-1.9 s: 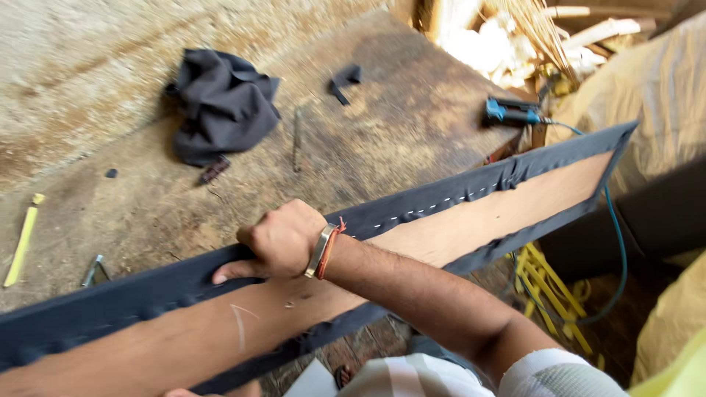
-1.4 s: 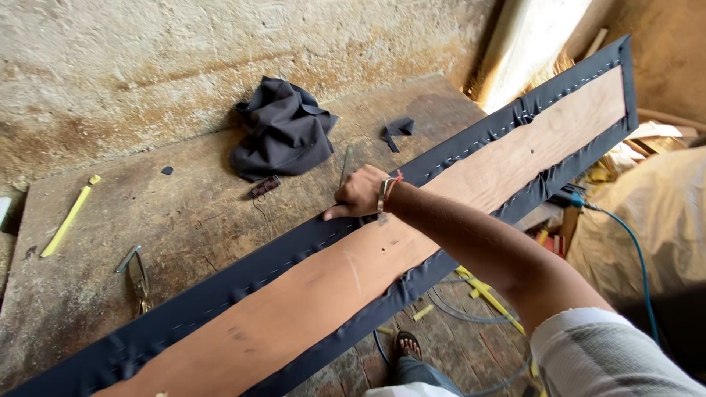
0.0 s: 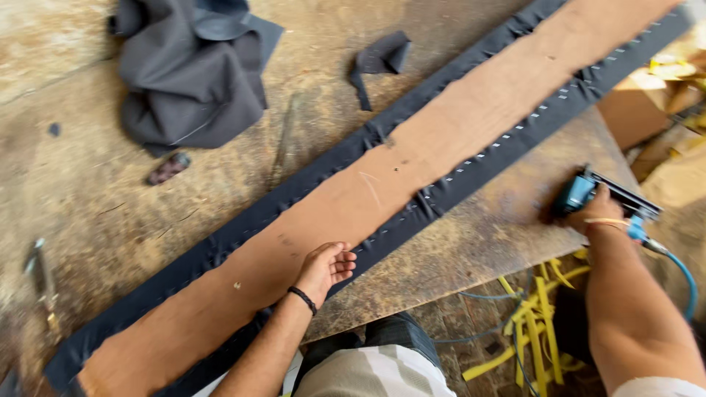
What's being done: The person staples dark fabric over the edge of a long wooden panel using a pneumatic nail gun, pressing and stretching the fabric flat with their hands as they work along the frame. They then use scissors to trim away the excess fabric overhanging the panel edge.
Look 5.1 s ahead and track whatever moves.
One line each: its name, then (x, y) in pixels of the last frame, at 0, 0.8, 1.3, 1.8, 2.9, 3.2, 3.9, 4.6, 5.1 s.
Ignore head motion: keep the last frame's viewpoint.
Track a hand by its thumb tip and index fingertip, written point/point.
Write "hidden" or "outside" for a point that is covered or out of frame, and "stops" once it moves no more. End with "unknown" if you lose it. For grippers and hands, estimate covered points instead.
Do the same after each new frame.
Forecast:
long wooden panel with dark fabric: (370, 187) (286, 227) (229, 266) (207, 268) (231, 262) (233, 278) (220, 293) (237, 286) (231, 288)
blue pneumatic nail gun: (596, 198) (140, 332) (156, 316) (160, 297) (161, 307) (121, 338) stops
large metal scissors: (46, 292) (46, 292) (46, 292) (46, 292) (46, 292) (46, 292) (66, 271) (149, 387) (105, 377)
left hand: (335, 246)/(345, 248) (179, 327)/(191, 320) (141, 375)/(117, 369) (134, 372)/(109, 369) outside/(126, 392) (119, 395)/(119, 391) outside/(99, 394) (110, 339)/(110, 328) (102, 337)/(103, 342)
right hand: (550, 224)/(601, 181) (248, 285)/(255, 237) (229, 288)/(228, 241) (215, 277)/(228, 246) (203, 308)/(195, 270) (123, 335)/(123, 317) (70, 281)/(87, 283) outside (120, 390)/outside

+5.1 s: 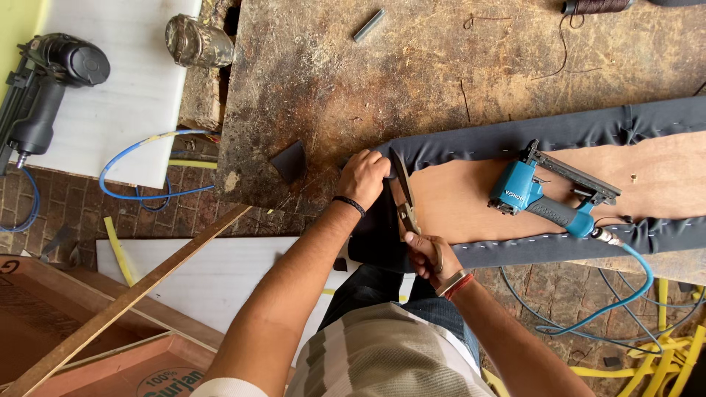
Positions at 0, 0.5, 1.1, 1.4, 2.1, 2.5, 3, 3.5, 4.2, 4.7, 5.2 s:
long wooden panel with dark fabric: (546, 187) (553, 188) (548, 191) (547, 189) (553, 187) (526, 184) (527, 180) (520, 165) (514, 160) stops
large metal scissors: (408, 212) (409, 213) (456, 173) (421, 141) (376, 156) (435, 188) (438, 193) (408, 180) (407, 186) (405, 184) (407, 180)
dark fabric scrap: hidden hidden (374, 140) (381, 142) (345, 145) (264, 216) (315, 238) stops
left hand: (374, 168)/(379, 173) (371, 168)/(376, 172) (369, 133)/(375, 137) (370, 132)/(374, 137) (333, 140)/(343, 145) (320, 209)/(312, 185) (395, 236)/(389, 240) (387, 228)/(384, 229) stops
right hand: (409, 231)/(414, 250) (398, 238)/(407, 255) (474, 217)/(496, 196) (440, 170)/(456, 147) (396, 188)/(415, 174) (472, 200)/(478, 184) (476, 171)/(464, 158) (437, 137)/(421, 134) (432, 141)/(417, 143) (430, 141)/(418, 137) (437, 141)/(431, 125)

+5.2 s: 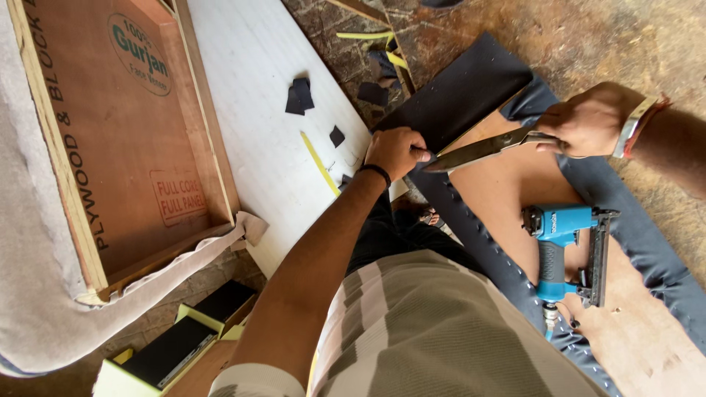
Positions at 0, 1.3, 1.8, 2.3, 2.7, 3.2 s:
long wooden panel with dark fabric: (568, 226) (559, 231) (556, 225) (567, 240) (559, 263) (552, 257)
large metal scissors: (496, 144) (431, 198) (413, 183) (405, 146) (433, 217) (376, 203)
left hand: (430, 154)/(422, 152) (384, 186)/(377, 182) (377, 189)/(372, 188) (348, 166)/(340, 151) (420, 149)/(405, 149) (414, 156)/(408, 155)
right hand: (545, 151)/(559, 135) (441, 227)/(455, 243) (412, 211)/(421, 220) (405, 187)/(409, 204) (409, 253)/(407, 267) (344, 216)/(339, 221)

